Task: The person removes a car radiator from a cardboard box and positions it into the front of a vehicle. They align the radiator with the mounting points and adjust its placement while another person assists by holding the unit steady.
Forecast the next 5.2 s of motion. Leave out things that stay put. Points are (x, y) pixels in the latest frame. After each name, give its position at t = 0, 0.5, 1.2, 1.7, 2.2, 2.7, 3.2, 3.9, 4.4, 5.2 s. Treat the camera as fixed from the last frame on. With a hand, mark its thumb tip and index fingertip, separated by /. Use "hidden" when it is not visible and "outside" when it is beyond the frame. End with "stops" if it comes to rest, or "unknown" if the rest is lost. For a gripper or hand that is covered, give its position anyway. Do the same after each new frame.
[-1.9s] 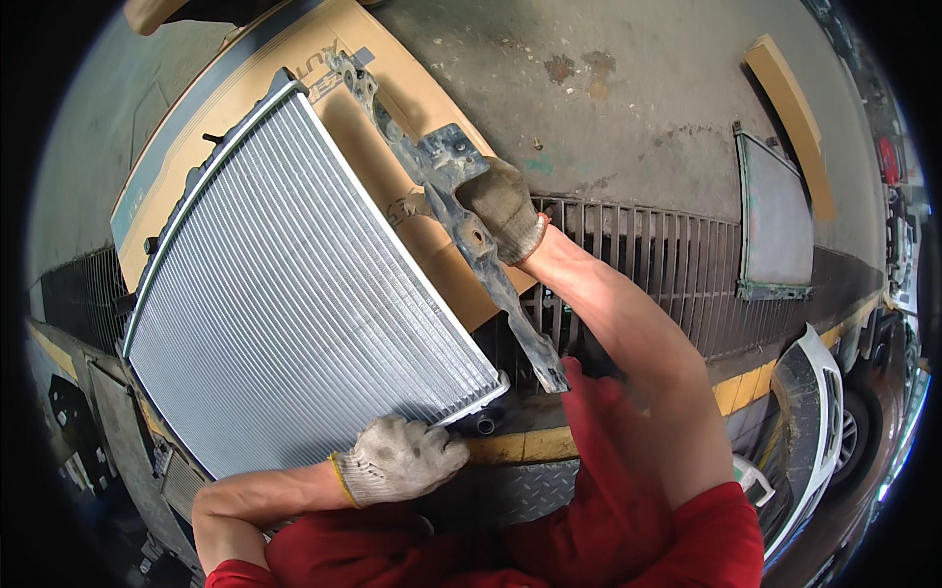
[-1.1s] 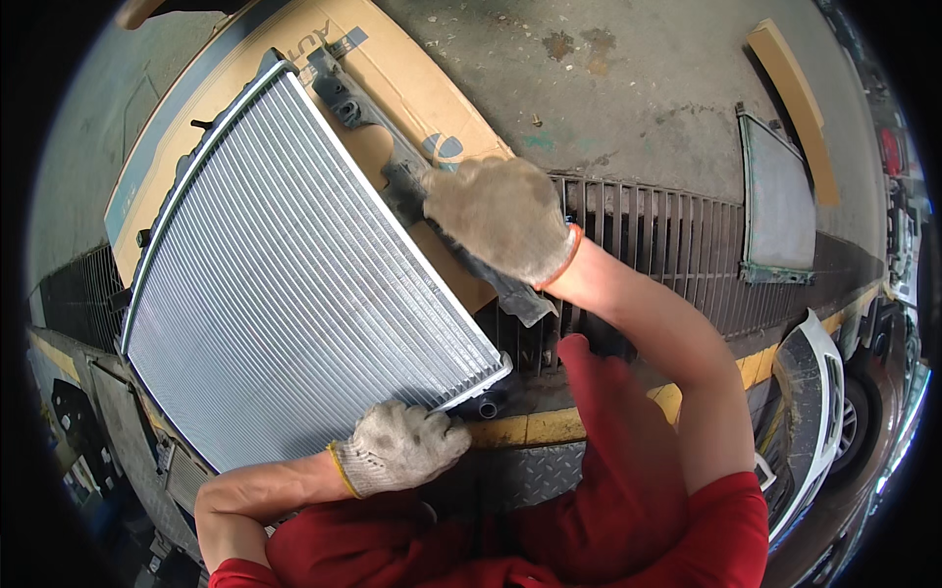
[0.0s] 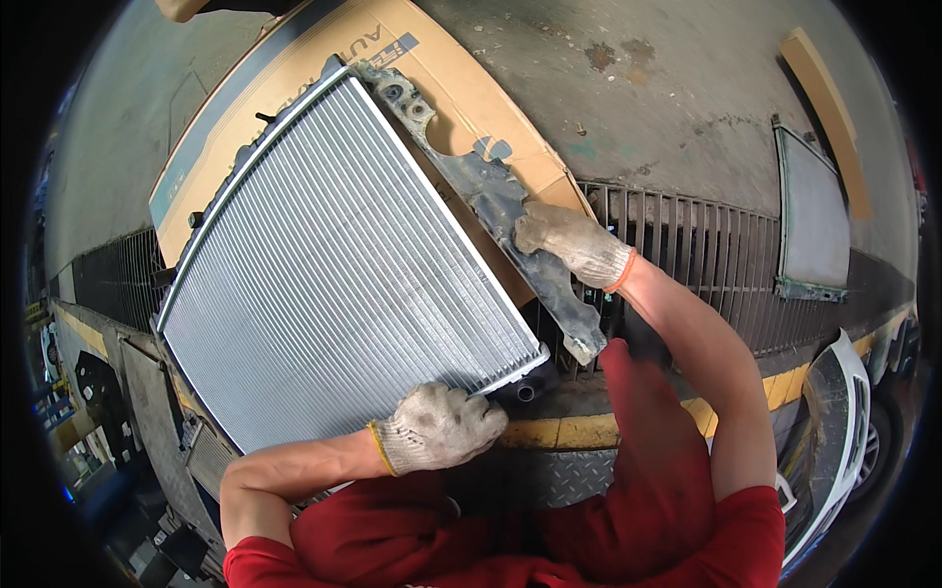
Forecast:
new silver car radiator: (339, 284) (326, 283) (352, 305) stops
long worn gray metal bracket: (493, 198) (470, 198) (477, 213) (453, 205) (447, 204) (452, 207) (465, 211) (473, 207) (480, 197) (486, 205)
left hand: (490, 430)/(477, 422) (492, 438)/(478, 408) (506, 161)/(492, 147) (481, 142)/(461, 118) (475, 142)/(457, 118) (482, 145)/(456, 134) (490, 155)/(467, 144) (478, 172)/(485, 165) (490, 180)/(474, 171) (504, 153)/(487, 138)
right hand: (516, 224)/(531, 240) (498, 232)/(505, 248) (496, 233)/(490, 235) (566, 316)/(539, 301) (586, 298)/(562, 298) (623, 191)/(615, 191) (565, 119)/(563, 104) (587, 120)/(583, 119) (616, 190)/(599, 181) (563, 339)/(549, 336)

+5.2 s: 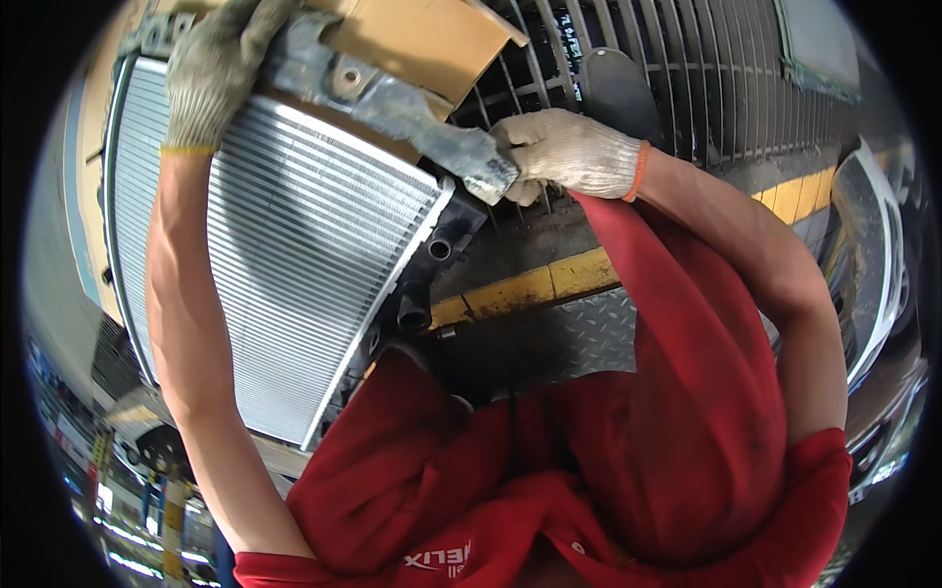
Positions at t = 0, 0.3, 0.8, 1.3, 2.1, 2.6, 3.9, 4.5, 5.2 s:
new silver car radiator: (272, 250) (272, 250) (272, 250) (272, 250) (242, 236) (246, 225) (227, 230) (244, 222) (245, 222)
long worn gray metal bracket: (306, 62) (314, 63) (459, 159) (438, 127) (280, 61) (297, 65) (246, 71) (294, 68) (299, 65)
left hand: outside outside/(256, 14) unknown
right hand: (503, 169)/(486, 170) (505, 172)/(484, 161) (530, 173)/(509, 140) (512, 184)/(498, 151) (507, 197)/(497, 181) (502, 216)/(500, 191) (509, 206)/(496, 176) stops

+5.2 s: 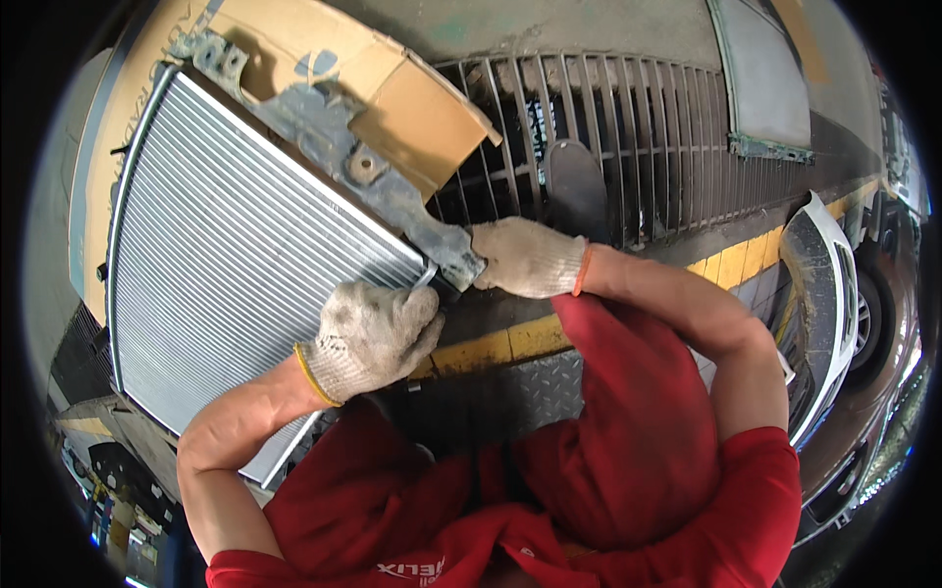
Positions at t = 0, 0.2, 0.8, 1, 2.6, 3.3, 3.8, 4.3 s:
new silver car radiator: (243, 257) (250, 261) (254, 270) (257, 269) (256, 262) (224, 307) (201, 375) (223, 438)
long worn gray metal bracket: (327, 129) (326, 131) (333, 146) (331, 144) (322, 136) (187, 236) (134, 276) (177, 282)
left hand: (435, 318)/(416, 313) (432, 317)/(413, 309) (430, 318)/(417, 309) (429, 321)/(417, 314) (425, 319)/(420, 311) (470, 286)/(472, 273) (268, 381)/(265, 320) (351, 486)/(350, 476)
right hand: (472, 276)/(466, 250) (477, 276)/(478, 254) (470, 276)/(481, 254) (465, 280)/(479, 259) (453, 285)/(462, 263) (502, 250)/(484, 235) (657, 109)/(653, 110) (185, 104)/(199, 91)

